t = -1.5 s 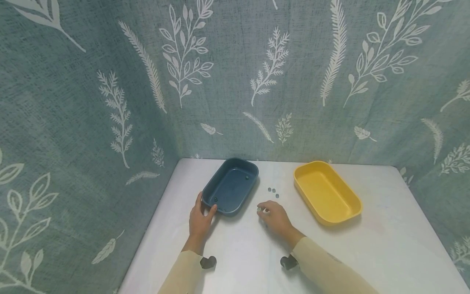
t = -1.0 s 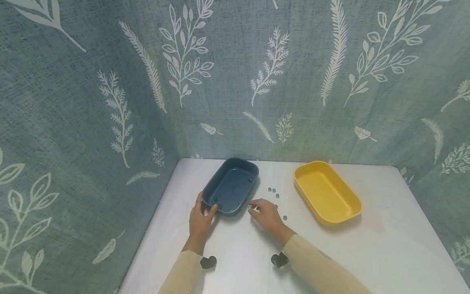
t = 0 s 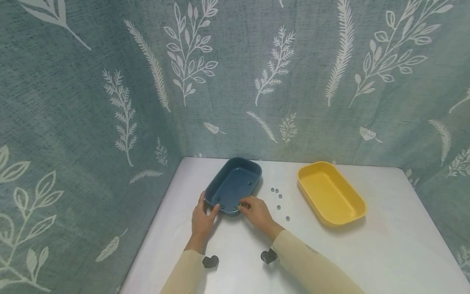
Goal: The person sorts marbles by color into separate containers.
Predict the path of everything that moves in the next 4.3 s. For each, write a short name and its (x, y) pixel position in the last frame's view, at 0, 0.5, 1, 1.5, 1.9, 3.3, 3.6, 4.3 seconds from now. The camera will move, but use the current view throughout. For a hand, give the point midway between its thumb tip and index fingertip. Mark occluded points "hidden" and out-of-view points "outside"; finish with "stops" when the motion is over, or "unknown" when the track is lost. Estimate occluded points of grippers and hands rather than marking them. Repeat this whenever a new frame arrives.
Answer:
right hand: (233, 204) (234, 205) (235, 206) (252, 208) (266, 209) (257, 210) (258, 209) (264, 206)

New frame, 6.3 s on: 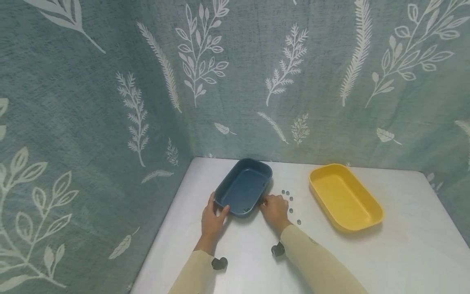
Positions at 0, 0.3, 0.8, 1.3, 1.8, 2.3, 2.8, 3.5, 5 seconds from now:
green glass marble: (261, 204) (263, 204) (271, 204) (271, 201) (267, 201) (262, 204) (254, 205) (247, 207) (238, 195)
right hand: (256, 202) (258, 201) (264, 203) (264, 200) (261, 199) (256, 201) (248, 203) (241, 206) (256, 204)

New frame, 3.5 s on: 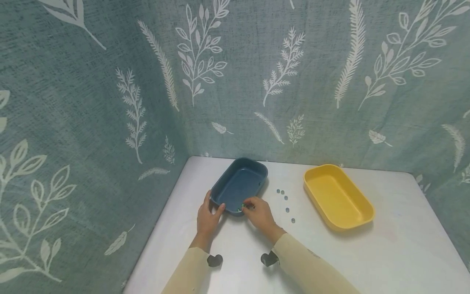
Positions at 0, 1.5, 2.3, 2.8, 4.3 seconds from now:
green glass marble: (243, 206) (234, 194) hidden hidden hidden
right hand: (237, 205) (251, 203) (276, 191) (275, 192) (281, 194)

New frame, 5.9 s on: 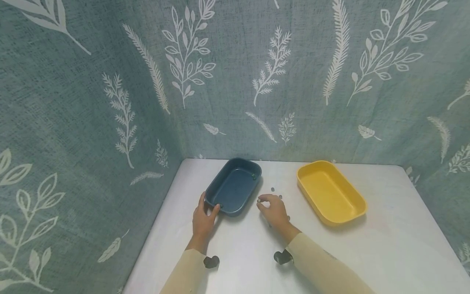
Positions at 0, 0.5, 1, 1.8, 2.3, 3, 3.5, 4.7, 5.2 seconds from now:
green glass marble: (258, 201) (250, 201) (243, 201) (236, 206) (232, 209) (233, 201) (233, 201) hidden hidden
left hand: (206, 198) (206, 198) (206, 197) (206, 197) (206, 197) (206, 198) (206, 198) (218, 213) (241, 222)
right hand: (252, 200) (244, 199) (238, 200) (231, 205) (228, 208) (229, 207) (235, 207) (331, 206) (354, 208)

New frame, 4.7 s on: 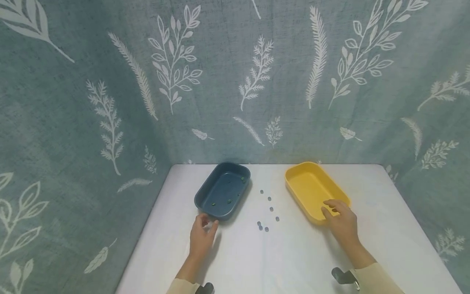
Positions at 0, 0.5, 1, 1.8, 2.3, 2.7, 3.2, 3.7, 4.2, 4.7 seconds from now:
blue glass marble: (258, 223) (258, 223) (258, 223) (258, 223) (258, 223) (259, 221) (258, 218) (269, 212) (282, 203) (290, 197)
left hand: (207, 217) (230, 225) (242, 223) (249, 218) (253, 219) (253, 219) (252, 216) (262, 210) (275, 201) (283, 196)
right hand: (316, 205) (338, 206) stops

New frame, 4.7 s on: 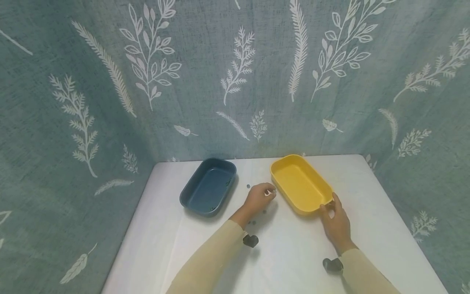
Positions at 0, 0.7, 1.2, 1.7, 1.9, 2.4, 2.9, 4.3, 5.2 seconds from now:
blue glass marble: (275, 192) (279, 183) (280, 183) (280, 182) (280, 182) (297, 178) stops
left hand: (269, 191) (274, 183) (275, 183) (275, 183) (275, 184) (273, 186) (270, 190) (246, 219) (242, 219)

